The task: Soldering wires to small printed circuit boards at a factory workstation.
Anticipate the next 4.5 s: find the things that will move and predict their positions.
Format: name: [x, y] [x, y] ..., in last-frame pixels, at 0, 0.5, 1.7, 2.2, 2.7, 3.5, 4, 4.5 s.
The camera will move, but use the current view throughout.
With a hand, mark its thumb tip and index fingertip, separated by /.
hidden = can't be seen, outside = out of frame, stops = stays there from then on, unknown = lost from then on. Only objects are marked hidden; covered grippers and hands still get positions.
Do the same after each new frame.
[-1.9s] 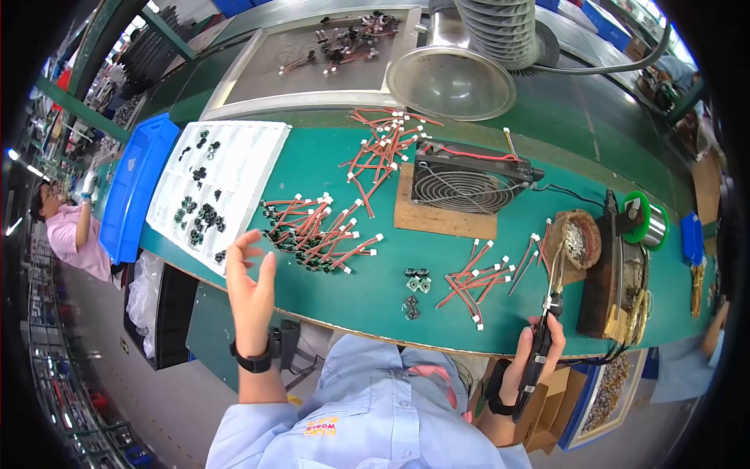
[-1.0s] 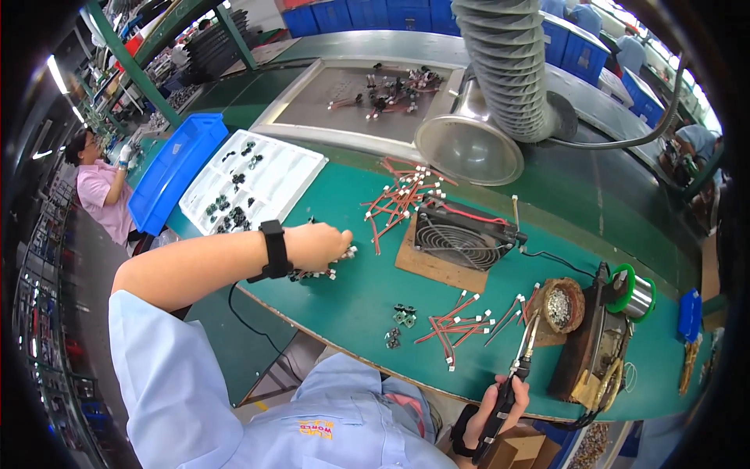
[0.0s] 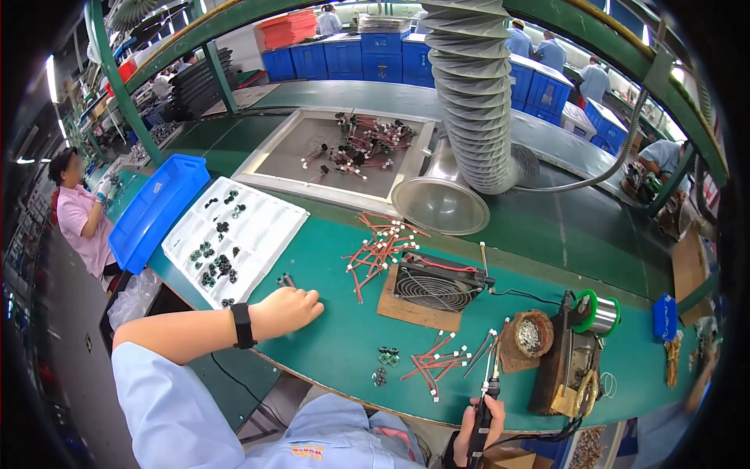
black soldering iron: [487, 401] [490, 404] [469, 392] [474, 390] [468, 395] [395, 432] [412, 433] [435, 414]
white compartment tray: [234, 238] [234, 238] [234, 238] [235, 244] [218, 299] [214, 415] [304, 285] [328, 269]
single board with two red wires: [288, 284] [309, 170] hidden hidden hidden hidden hidden hidden
batch of small circuit boards: [216, 265] [216, 265] [216, 265] [222, 266] [220, 300] [239, 393] [314, 299] hidden
left hand: [299, 313]/[305, 307] [319, 195]/[320, 178] [264, 306]/[255, 286] [191, 258]/[188, 265] [159, 320]/[166, 300] [126, 362]/[151, 337] [226, 274]/[229, 253] [229, 272]/[231, 251]
right hand: [466, 410]/[483, 396] [474, 408]/[490, 396] [454, 392]/[453, 390] [457, 391]/[461, 392] [451, 392]/[457, 394] [352, 429]/[380, 431] [390, 405]/[417, 400] [425, 387]/[446, 378]

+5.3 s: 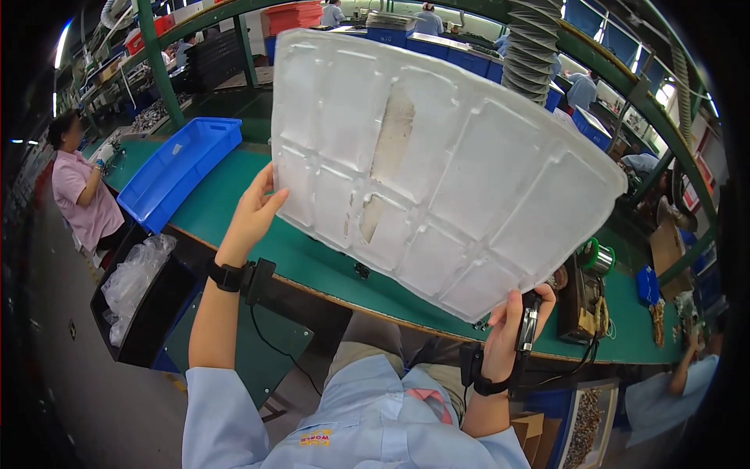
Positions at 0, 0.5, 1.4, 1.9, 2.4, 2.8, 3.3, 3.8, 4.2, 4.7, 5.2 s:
black soldering iron: [529, 319] [387, 305] [429, 318] [500, 320] [532, 332] [526, 337] [535, 338] [541, 334] stops
white compartment tray: [428, 176] [320, 247] [266, 228] [223, 200] stops
batch of small circuit boards: hidden [387, 259] [387, 259] [387, 259] [387, 259] [387, 259] [387, 259] [387, 259] [396, 267] [417, 269] [417, 269]
left hand: [285, 190]/[282, 162] [186, 348]/[241, 295] [218, 276]/[223, 264] [165, 266]/[165, 266] [323, 196]/[319, 176] [316, 186]/[316, 175] [309, 175]/[310, 166] [326, 244]/[320, 212] [389, 292]/[392, 246] [386, 218]/[387, 201] [428, 234]/[429, 221]
right hand: [515, 293]/[531, 284] [367, 324]/[366, 316] [404, 327]/[419, 318] [481, 322]/[492, 316] [524, 325]/[530, 325] [510, 332]/[519, 330] [521, 334]/[529, 335] [525, 333]/[534, 332] stops

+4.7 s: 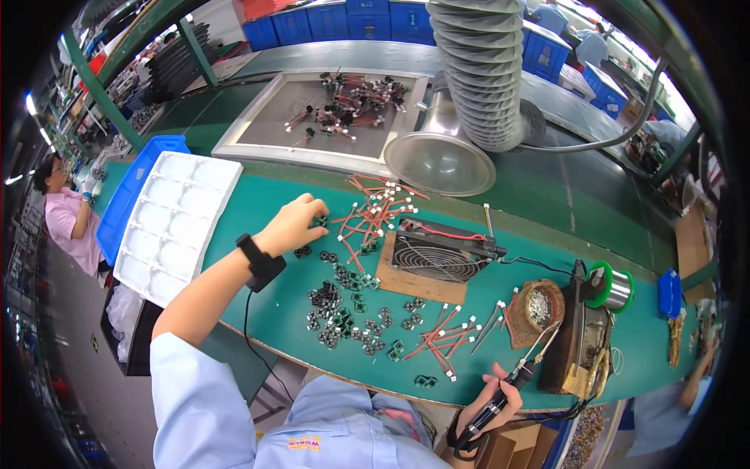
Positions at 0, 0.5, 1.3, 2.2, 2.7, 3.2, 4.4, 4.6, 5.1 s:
black soldering iron: [511, 386] [509, 387] [512, 384] [513, 381] [508, 384] [481, 380] [471, 410] [462, 410] [463, 408]
batch of small circuit boards: [346, 314] [346, 314] [346, 314] [346, 314] [360, 315] [355, 320] [380, 317] stops
red wire with white connector: hidden hidden hidden hidden [444, 362] [438, 358] [421, 408] [420, 412] [431, 412]
left hand: [327, 235]/[328, 213] [375, 255]/[377, 239] [362, 240]/[358, 214] [337, 222]/[324, 205] [354, 319]/[357, 285] [320, 357]/[319, 315] [393, 399]/[404, 391] [396, 406]/[408, 399] [420, 410]/[426, 405]
right hand: [493, 382]/[502, 382] [491, 382]/[501, 383] [492, 381]/[502, 383] [493, 378]/[503, 380] [491, 378]/[502, 379] [454, 378]/[466, 379] [437, 416]/[462, 415] [428, 418]/[450, 415] [427, 423]/[446, 417]

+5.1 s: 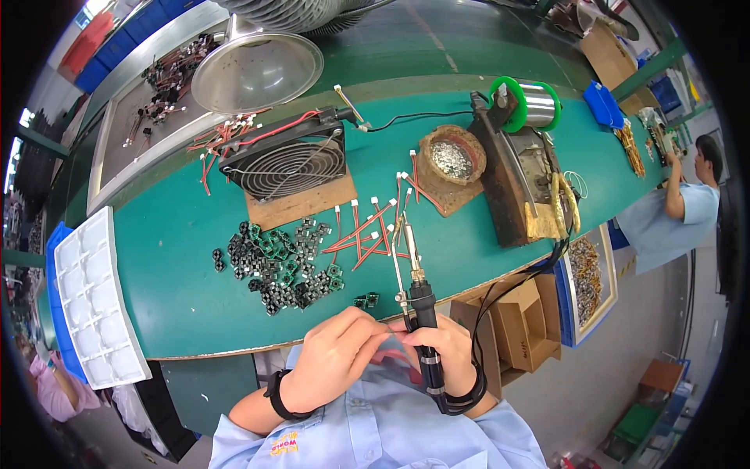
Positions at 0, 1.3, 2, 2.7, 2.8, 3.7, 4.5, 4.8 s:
black soldering iron: [424, 312] [367, 301] [340, 312] stops
red wire with white connector: [396, 332] [334, 340] [322, 357] stops
left hand: [379, 338]/[380, 330] [298, 344]/[309, 328] [289, 351]/[304, 340] [291, 351]/[306, 339] [291, 351]/[306, 339] [294, 352]/[307, 340] stops
right hand: [398, 346]/[408, 335] [337, 348]/[356, 325] [313, 364]/[330, 341] [320, 362]/[325, 342] [320, 361]/[325, 342] [321, 361]/[329, 340] stops

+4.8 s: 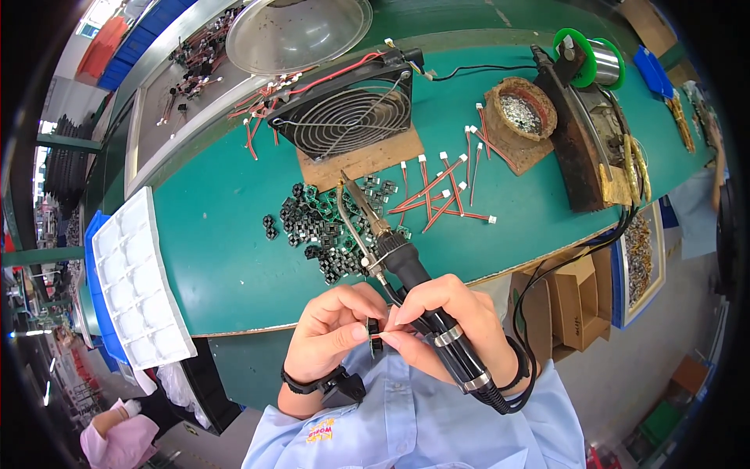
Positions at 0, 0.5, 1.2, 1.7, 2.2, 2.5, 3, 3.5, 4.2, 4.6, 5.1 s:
black soldering iron: [415, 279] [416, 281] [423, 277] [427, 274] [553, 237] [548, 263] [464, 330] [465, 329] [467, 330] [466, 332] [505, 283]
small green circuit board: [375, 335] [377, 336] [380, 338] [388, 333] [378, 296] [365, 267] [371, 261] stops
red wire with white connector: [384, 335] [386, 338] [388, 339] [401, 331] [421, 272] [400, 239] [404, 234] stops
left hand: [360, 331]/[371, 315] [361, 331]/[373, 317] [365, 333]/[376, 317] [379, 336]/[381, 319] [375, 301]/[367, 290] [360, 269]/[350, 265] [369, 263]/[355, 258] [374, 264]/[361, 260] stops

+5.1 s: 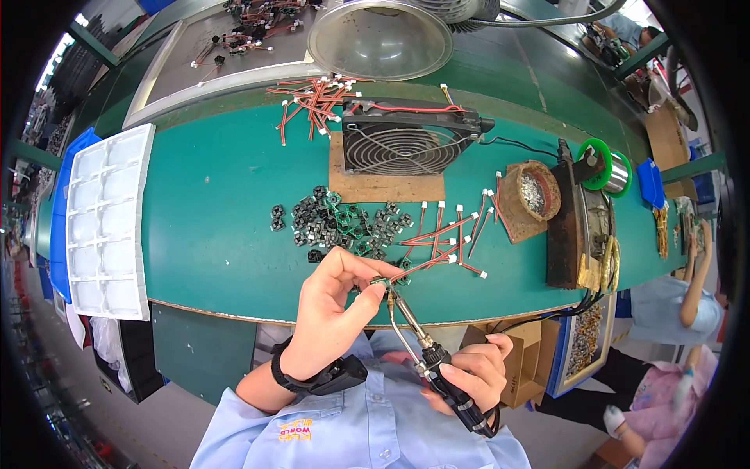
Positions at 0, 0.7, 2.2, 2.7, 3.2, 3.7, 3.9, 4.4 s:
black soldering iron: [482, 329] [527, 283] [502, 312] [466, 314] [501, 295] [456, 309] stops
small green circuit board: [382, 284] [337, 284] hidden hidden [401, 318] [395, 322] [391, 319] hidden
red wire with white connector: [422, 266] [381, 262] hidden hidden hidden [413, 319] [426, 314] hidden
dark wire with white connector: hidden hidden [447, 312] [440, 311] [431, 311] [410, 338] stops
left hand: [382, 288]/[371, 279] [333, 285]/[326, 278] [421, 318]/[422, 308] [423, 336]/[435, 322] [402, 326]/[404, 301] [379, 315]/[399, 298] [375, 314]/[398, 297] unknown

